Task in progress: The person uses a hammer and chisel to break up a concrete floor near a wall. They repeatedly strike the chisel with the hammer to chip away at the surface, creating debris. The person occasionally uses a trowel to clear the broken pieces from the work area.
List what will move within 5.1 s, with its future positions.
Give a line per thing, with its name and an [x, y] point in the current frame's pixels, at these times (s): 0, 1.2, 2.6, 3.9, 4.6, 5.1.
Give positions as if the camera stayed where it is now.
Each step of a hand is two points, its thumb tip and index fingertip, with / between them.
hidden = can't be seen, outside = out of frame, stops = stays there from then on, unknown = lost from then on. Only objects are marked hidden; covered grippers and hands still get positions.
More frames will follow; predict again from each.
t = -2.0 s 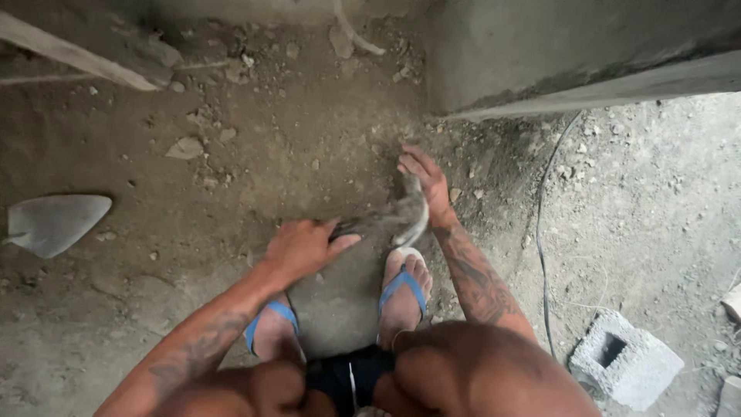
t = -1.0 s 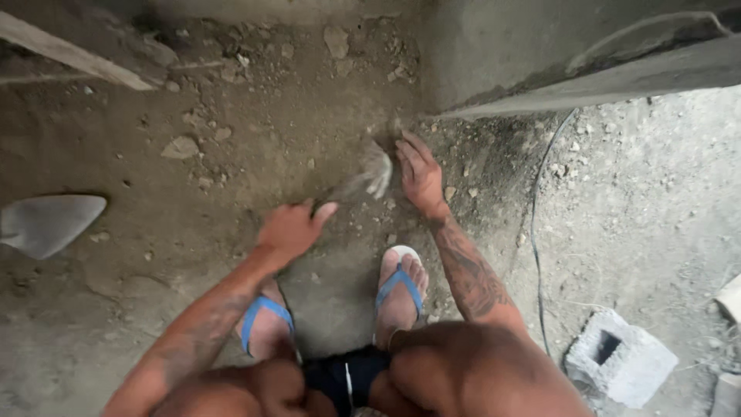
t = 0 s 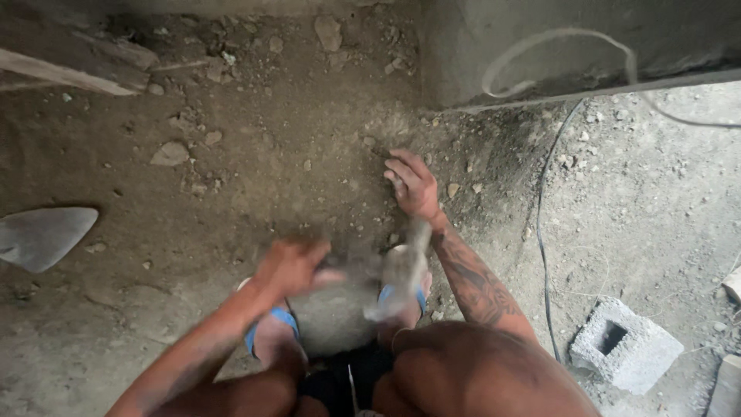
claw hammer: [361, 269] [368, 204] [513, 164] [497, 183] [482, 183] [468, 159]
small thin metal chisel: hidden [412, 130] [411, 152] [399, 138] [396, 140] [403, 140]
left hand: [344, 271]/[327, 247] [343, 242]/[331, 216] [472, 190]/[450, 172] [448, 201]/[433, 184] [436, 203]/[417, 183] [427, 191]/[404, 167]
right hand: [387, 174]/[387, 163] [439, 130]/[425, 130] [426, 149]/[418, 154] [411, 142]/[400, 150] [406, 142]/[397, 142] [424, 149]/[414, 155]

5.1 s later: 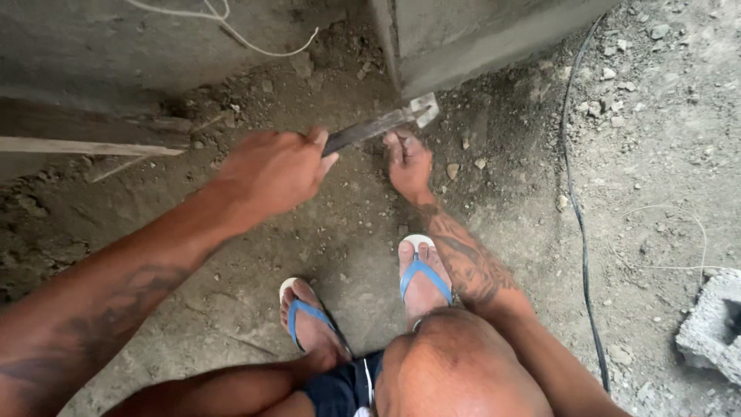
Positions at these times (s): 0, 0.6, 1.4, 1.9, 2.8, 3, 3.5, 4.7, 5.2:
claw hammer: [368, 130] [399, 139] [405, 147] [329, 141] [293, 271] [292, 268] [304, 253] [299, 208] [315, 209]
small thin metal chisel: [373, 130] [378, 127] [370, 126] hidden hidden hidden [309, 153] [339, 156] [344, 157]
left hand: [325, 166]/[314, 151] [344, 168]/[344, 156] [345, 166]/[339, 145] [285, 181]/[272, 158] [297, 297]/[293, 290] [296, 297]/[297, 292] [303, 283]/[300, 278] [297, 228]/[301, 231] [312, 233]/[315, 234]
right hand: [394, 133]/[389, 142] [393, 137]/[395, 156] [378, 134]/[374, 139] [410, 140]/[404, 132] [295, 170]/[302, 165] [313, 166]/[314, 165] [307, 155]/[319, 158] [339, 162]/[341, 162] [346, 163]/[348, 162]

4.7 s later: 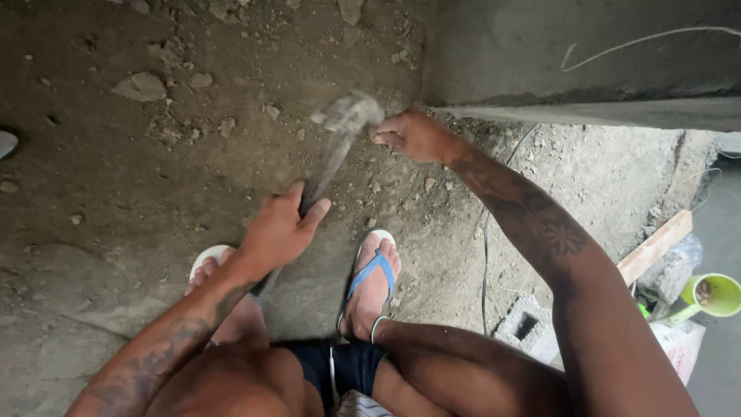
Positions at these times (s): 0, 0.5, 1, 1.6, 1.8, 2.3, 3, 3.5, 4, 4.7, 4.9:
claw hammer: [324, 171] [328, 177] [314, 168] [334, 182] [319, 166] [314, 151] [329, 140] [350, 147] [316, 124] [302, 126] [324, 156]
small thin metal chisel: [376, 131] [381, 134] [382, 141] [386, 140] [383, 138] [387, 113] [387, 120] [391, 120] [382, 111] [380, 112] [382, 118]
left hand: [323, 196]/[305, 197] [324, 205]/[308, 203] [324, 205]/[305, 207] [330, 203]/[314, 211] [321, 192]/[307, 205] [316, 178]/[298, 198] [332, 174]/[306, 199] [341, 183]/[317, 168] [323, 160]/[306, 171] [310, 160]/[301, 183] [323, 170]/[309, 184]
right hand: [377, 138]/[372, 138] [385, 142]/[379, 140] [385, 145]/[382, 140] [388, 145]/[381, 140] [387, 145]/[382, 138] [389, 119]/[387, 123] [389, 127]/[383, 128] [392, 116]/[392, 129] [389, 114]/[393, 130] [383, 114]/[376, 108] [381, 118]/[376, 113]

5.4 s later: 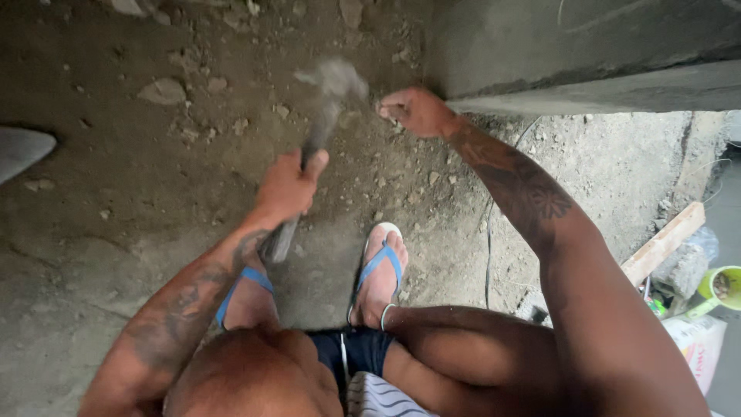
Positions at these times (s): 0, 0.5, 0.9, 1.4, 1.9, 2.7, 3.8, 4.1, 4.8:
claw hammer: [316, 137] [279, 112] [293, 112] [333, 153] [358, 182] [315, 198] [310, 202] [316, 182] [340, 117]
small thin metal chisel: [382, 108] [379, 110] [387, 115] [390, 118] hidden hidden hidden [394, 88] [395, 95]
left hand: [320, 159]/[312, 192] [305, 142]/[310, 183] [320, 143]/[324, 186] [333, 164]/[333, 201] [354, 201]/[343, 211] [318, 218]/[303, 223] [317, 221]/[299, 227] [327, 210]/[312, 209] [347, 149]/[328, 154]
right hand: [383, 112]/[377, 111] [381, 114]/[375, 110] [391, 122]/[386, 115] [392, 126]/[386, 120] [399, 136]/[396, 130] [411, 132]/[424, 138] [432, 136]/[444, 149] [394, 92]/[400, 102] [400, 98]/[409, 105]

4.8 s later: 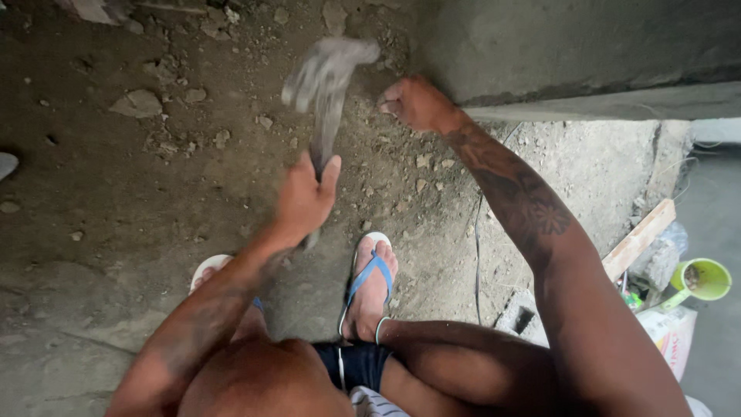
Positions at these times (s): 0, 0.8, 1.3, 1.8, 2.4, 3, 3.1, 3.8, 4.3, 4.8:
claw hammer: [325, 127] [328, 173] [324, 84] [322, 62] [308, 59] [337, 142] [325, 131] [291, 103] [321, 98] [302, 124]
small thin metal chisel: [381, 104] [382, 82] [383, 67] [377, 82] [381, 79] [382, 96] [382, 99] [381, 76] [387, 88] hidden
left hand: [333, 161]/[314, 165] [334, 190]/[320, 200] [329, 118]/[315, 134] [333, 98]/[322, 116] [312, 98]/[303, 117] [339, 153]/[334, 170] [326, 150]/[323, 169] [308, 134]/[296, 151] [332, 123]/[323, 148] [312, 145]/[311, 176]
right hand: [386, 107]/[395, 114] [391, 84]/[392, 87] [383, 67]/[391, 75] [387, 97]/[371, 86] [378, 86]/[378, 78] [377, 104]/[381, 106] [380, 107]/[384, 109] [383, 84]/[387, 95] [386, 95]/[394, 107] [386, 98]/[391, 104]

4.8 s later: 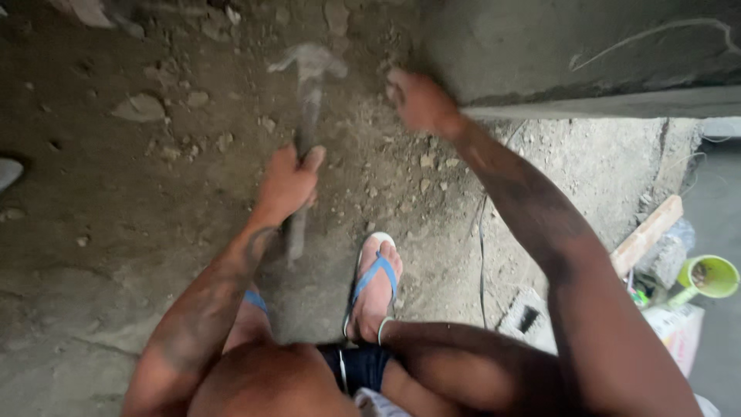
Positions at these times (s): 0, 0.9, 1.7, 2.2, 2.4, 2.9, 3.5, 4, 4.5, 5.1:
claw hammer: [307, 127] [400, 205] [402, 225] [345, 218] [336, 215] [324, 219] [318, 220] [322, 208] [374, 173] [355, 157]
small thin metal chisel: hidden hidden hidden hidden hidden hidden hidden [429, 134] [421, 132] [412, 133]
left hand: [317, 148]/[316, 180] [391, 224]/[366, 196] [393, 232]/[373, 204] [346, 236]/[315, 220] [335, 234]/[305, 219] [326, 241]/[294, 229] [311, 241]/[290, 226] [315, 235]/[289, 229] [374, 208]/[345, 200] [367, 192]/[346, 200]
right hand: [392, 100]/[397, 105] [430, 157]/[424, 144] [416, 144]/[417, 131] [408, 147]/[405, 136] [400, 153]/[397, 147] [393, 173]/[388, 174] [407, 188]/[403, 187] [434, 124]/[426, 130] [413, 133]/[425, 147] [411, 130]/[426, 146]

